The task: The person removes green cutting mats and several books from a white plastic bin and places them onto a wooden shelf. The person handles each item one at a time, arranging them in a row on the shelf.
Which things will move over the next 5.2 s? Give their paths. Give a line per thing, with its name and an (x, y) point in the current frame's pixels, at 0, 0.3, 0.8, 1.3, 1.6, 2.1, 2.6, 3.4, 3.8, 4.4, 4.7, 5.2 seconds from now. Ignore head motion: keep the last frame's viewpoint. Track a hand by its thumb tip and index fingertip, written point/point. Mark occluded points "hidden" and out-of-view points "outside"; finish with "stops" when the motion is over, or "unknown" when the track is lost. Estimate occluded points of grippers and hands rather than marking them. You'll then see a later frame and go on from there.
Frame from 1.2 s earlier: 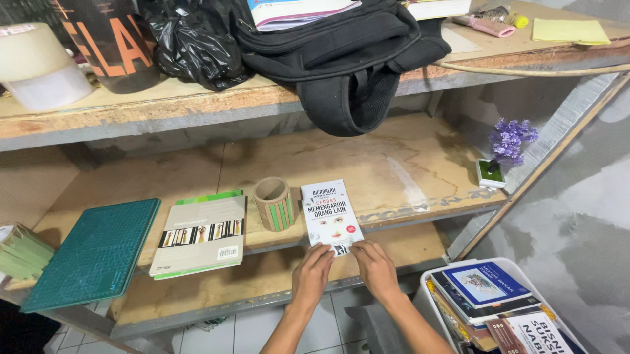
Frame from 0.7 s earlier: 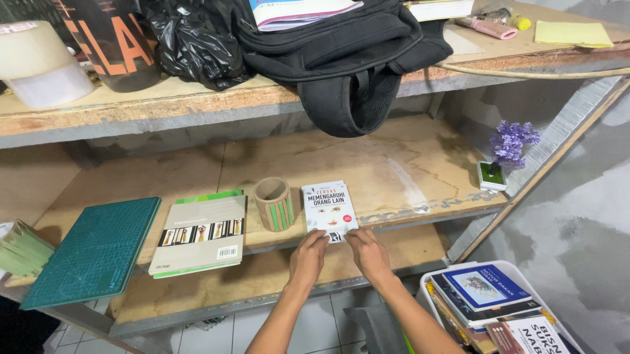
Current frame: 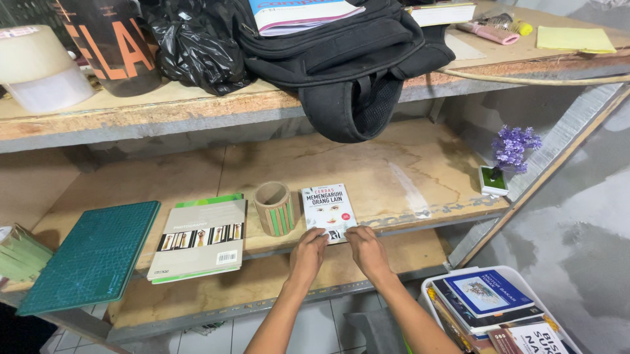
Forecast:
blue book titled Motor Bakar Torak: (485, 292) (485, 292) (485, 292) (485, 292) (485, 292) (485, 292) (485, 292) (488, 295) (484, 297) (472, 310) (466, 315) (450, 321)
left hand: (324, 242)/(327, 236) (326, 243)/(328, 237) (371, 260)/(370, 242) (445, 307)/(448, 275) (474, 342)/(482, 312) outside/(489, 329) (464, 321)/(473, 301) (456, 325)/(463, 306) (454, 323)/(461, 308) (449, 330)/(455, 316) (444, 343)/(447, 324) (428, 352)/(432, 339)
right hand: (350, 239)/(348, 236) (350, 240)/(347, 235) (378, 257)/(383, 236) (453, 310)/(473, 289) (483, 348)/(511, 331) outside/(518, 351) (475, 322)/(488, 308) (470, 334)/(481, 318) (470, 332)/(477, 316) (481, 349)/(481, 338) (471, 346)/(479, 342) outside/(459, 353)

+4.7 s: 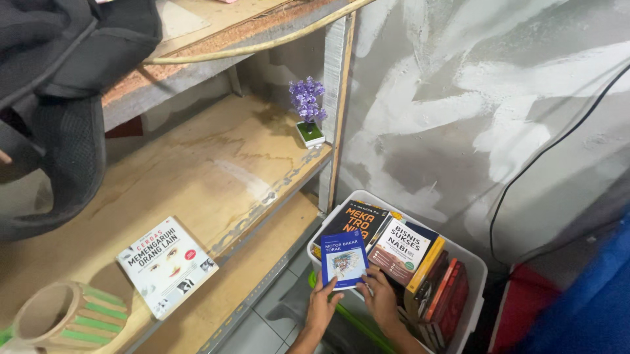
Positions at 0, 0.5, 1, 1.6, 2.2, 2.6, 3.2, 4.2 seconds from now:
blue book titled Motor Bakar Torak: (345, 261) (334, 280) (317, 292) (217, 307) (153, 322) (151, 302) (140, 283) (137, 280)
left hand: (341, 295)/(336, 278) (332, 317)/(330, 304) (316, 335)/(312, 323) outside/(225, 348) outside/(170, 353) (175, 344)/(163, 333) (160, 322)/(145, 311) (154, 317)/(127, 315)
right hand: (359, 284)/(363, 275) (357, 311)/(353, 300) (345, 323)/(341, 317) (267, 328)/(255, 329) (206, 335)/(193, 333) (209, 311)/(197, 306) (193, 289)/(184, 279) (198, 276)/(190, 265)

